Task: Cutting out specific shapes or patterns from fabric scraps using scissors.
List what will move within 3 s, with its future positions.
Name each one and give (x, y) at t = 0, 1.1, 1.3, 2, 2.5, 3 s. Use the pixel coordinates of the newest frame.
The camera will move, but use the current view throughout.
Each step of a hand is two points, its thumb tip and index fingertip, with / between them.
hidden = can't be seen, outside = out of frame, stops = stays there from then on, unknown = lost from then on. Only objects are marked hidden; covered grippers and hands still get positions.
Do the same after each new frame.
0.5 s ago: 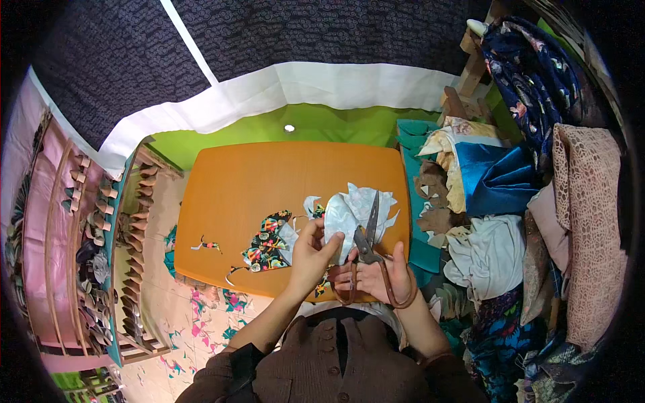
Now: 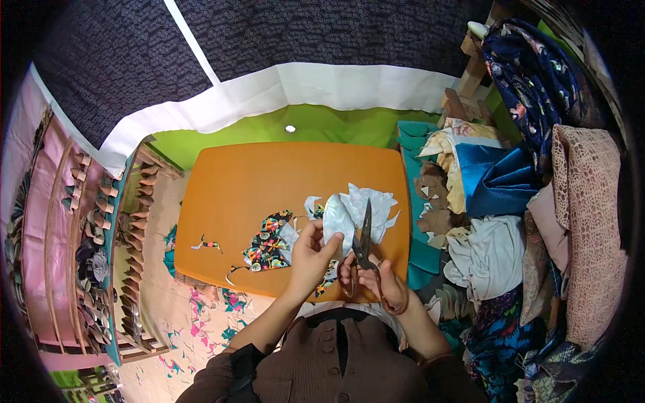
right hand: (389, 260)/(347, 263) (372, 273)/(345, 263) (374, 276)/(346, 270) (376, 277)/(347, 266) (377, 269)/(350, 272) (364, 267)/(348, 270)

